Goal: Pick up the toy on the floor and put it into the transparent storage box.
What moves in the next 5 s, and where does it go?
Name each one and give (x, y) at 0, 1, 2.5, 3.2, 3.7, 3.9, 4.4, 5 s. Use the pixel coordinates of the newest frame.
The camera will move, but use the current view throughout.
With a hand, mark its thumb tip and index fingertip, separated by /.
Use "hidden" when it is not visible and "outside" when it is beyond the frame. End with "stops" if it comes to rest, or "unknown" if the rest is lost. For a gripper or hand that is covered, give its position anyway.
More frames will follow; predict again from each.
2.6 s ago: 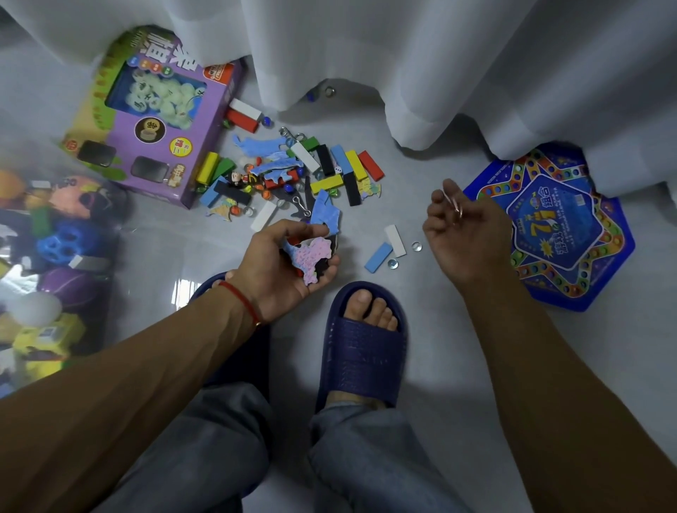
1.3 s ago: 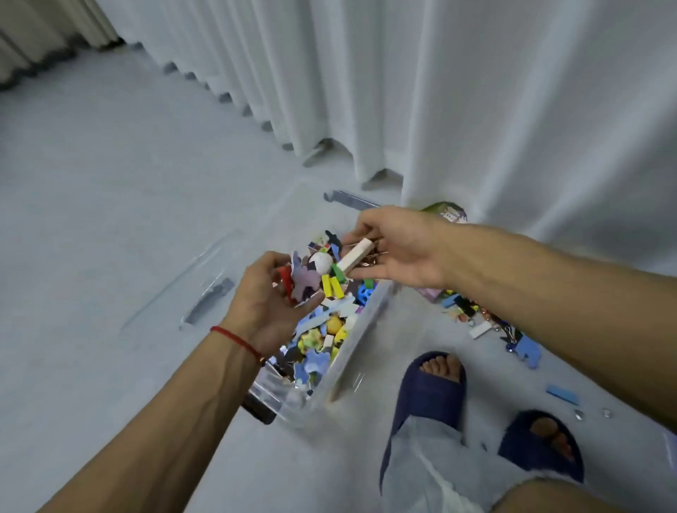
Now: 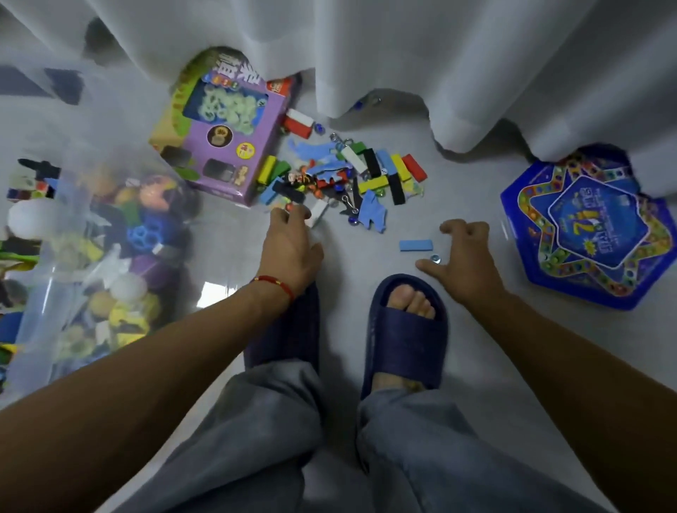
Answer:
light blue block: (416, 245) (441, 208) outside hidden hidden hidden hidden hidden
blue puzzle piece: (371, 212) (371, 212) outside hidden hidden hidden hidden hidden
clear glass marble: (435, 259) (439, 234) hidden hidden hidden hidden hidden hidden
left hand: (316, 242)/(307, 213) (358, 212)/(355, 192) outside (6, 233)/(25, 207) (292, 223)/(289, 196) (301, 205)/(291, 166) (300, 180)/(295, 167) (304, 181)/(296, 162)
right hand: (419, 263)/(442, 229) (436, 226)/(430, 221) outside (349, 108)/(380, 128) (364, 221)/(366, 169) (335, 198)/(326, 154) (334, 181)/(327, 158) (352, 179)/(331, 150)

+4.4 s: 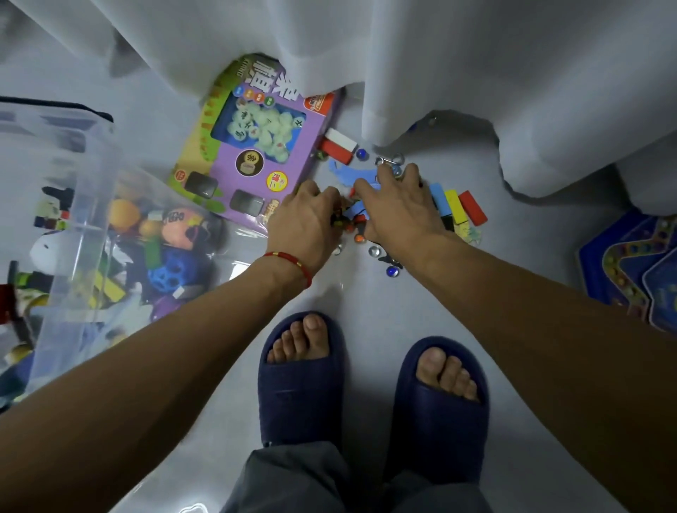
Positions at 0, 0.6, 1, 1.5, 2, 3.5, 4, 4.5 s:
cartoon figure and black block: (340, 215) (338, 210) (310, 212) outside hidden hidden hidden hidden
bunch of red and white blocks and dark cutout: (387, 201) (389, 206) (447, 184) (29, 281) hidden hidden hidden hidden
left hand: (336, 219)/(331, 202) (341, 220)/(333, 197) (326, 220)/(311, 207) outside outside (317, 259)/(331, 256) (364, 255)/(348, 228) (355, 241)/(348, 241)
right hand: (375, 219)/(369, 192) (396, 217)/(374, 183) (444, 173)/(442, 177) outside/(8, 296) (201, 285)/(225, 282) (421, 246)/(409, 252) (359, 252)/(360, 229) (400, 228)/(392, 240)

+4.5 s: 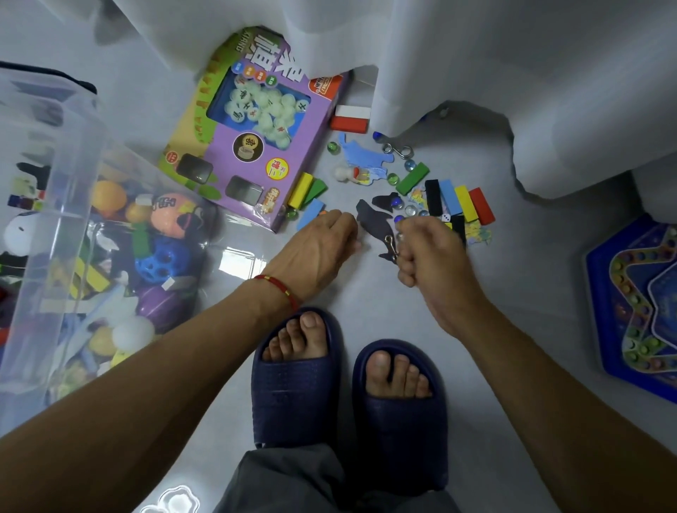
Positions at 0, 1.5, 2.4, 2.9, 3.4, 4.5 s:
handful of colored marbles: hidden (395, 336) (424, 312) hidden hidden hidden
handful of glass marbles: hidden hidden (283, 310) outside hidden hidden
left hand: (359, 236)/(350, 235) (311, 239)/(275, 239) (287, 289)/(293, 298) unknown
right hand: (407, 225)/(398, 237) (384, 303)/(364, 313) (404, 288)/(395, 292) unknown

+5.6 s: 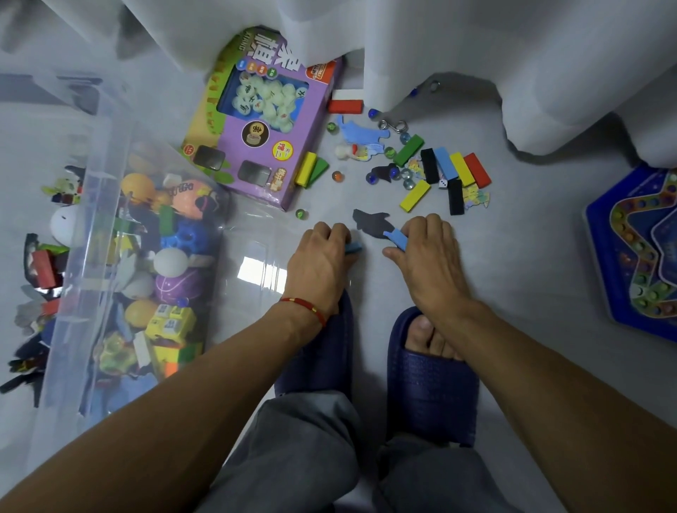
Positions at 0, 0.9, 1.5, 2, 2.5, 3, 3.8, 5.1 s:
black shark cutout: (372, 223) (371, 246) hidden hidden hidden hidden hidden hidden
light blue block: (351, 248) (310, 236) outside hidden hidden hidden hidden hidden
light blue block: (397, 239) (396, 246) outside hidden hidden hidden hidden hidden
yellow block: (415, 196) (415, 196) (415, 196) (415, 196) (415, 196) (415, 196) (422, 198) (31, 303)
bunch of yellow, black and red blocks: (462, 173) (462, 173) (462, 173) (462, 173) (462, 173) (466, 187) (472, 226) (54, 217)
left hand: (354, 249)/(343, 240) (311, 240)/(327, 233) outside outside (298, 254)/(304, 224) (302, 232)/(307, 224) (406, 213)/(407, 211) outside/(67, 236)
right hand: (386, 250)/(409, 237) (406, 256)/(408, 241) outside outside (471, 241)/(495, 197) (457, 206)/(473, 171) (468, 231)/(495, 221) outside

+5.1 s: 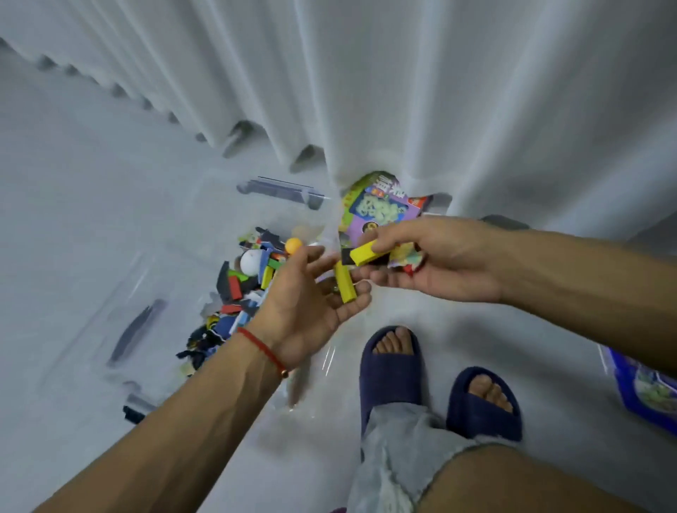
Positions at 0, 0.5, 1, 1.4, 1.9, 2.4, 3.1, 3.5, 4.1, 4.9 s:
handful of blue and clear marbles: hidden hidden hidden hidden (473, 221) (486, 236) hidden hidden (503, 253) hidden
blue glass marble: (438, 264) (438, 264) (438, 264) (438, 264) (438, 264) (438, 264) (438, 264) (435, 281) hidden hidden
left hand: (331, 252)/(352, 262) (242, 198)/(256, 197) (412, 255)/(417, 240) (448, 203)/(464, 195) (444, 217)/(455, 204) (456, 226)/(455, 223) (428, 249)/(431, 250) (429, 269)/(433, 277) (439, 281)/(445, 294) (206, 271)/(220, 259)
right hand: (366, 246)/(356, 241) (364, 135)/(349, 175) (513, 248)/(500, 239) (502, 213)/(484, 190) (479, 239)/(468, 225) (483, 231)/(481, 227) (459, 241)/(467, 229) (470, 236)/(474, 237) (506, 249)/(493, 251) (325, 180)/(319, 195)

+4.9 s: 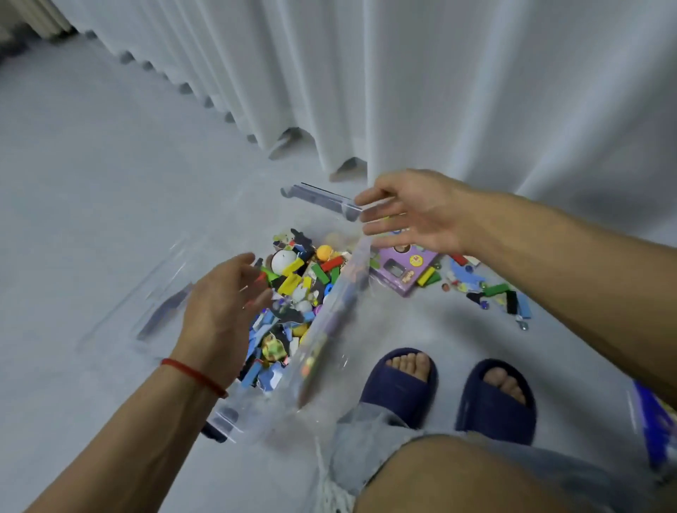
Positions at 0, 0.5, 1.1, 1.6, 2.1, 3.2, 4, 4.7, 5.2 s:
pair of yellow and green blocks: (428, 276) (428, 276) (424, 288) (420, 298) (425, 318) hidden hidden hidden hidden
light blue block: (524, 306) (524, 306) (524, 306) (524, 306) (524, 306) (524, 306) (524, 306) (524, 315) (543, 316)
left hand: (246, 268)/(258, 259) (425, 312)/(430, 294) (441, 287)/(434, 279) (417, 304)/(425, 298) (417, 334)/(425, 315) (231, 308)/(234, 291) (430, 284)/(442, 270) (446, 270)/(443, 262) (453, 268)/(454, 265)
right hand: (368, 198)/(360, 210) (492, 344)/(490, 329) (486, 308)/(474, 306) (443, 289)/(444, 269) (464, 305)/(452, 292) (389, 227)/(392, 233) (508, 331)/(533, 303) (514, 317)/(528, 309) (538, 321)/(539, 318)

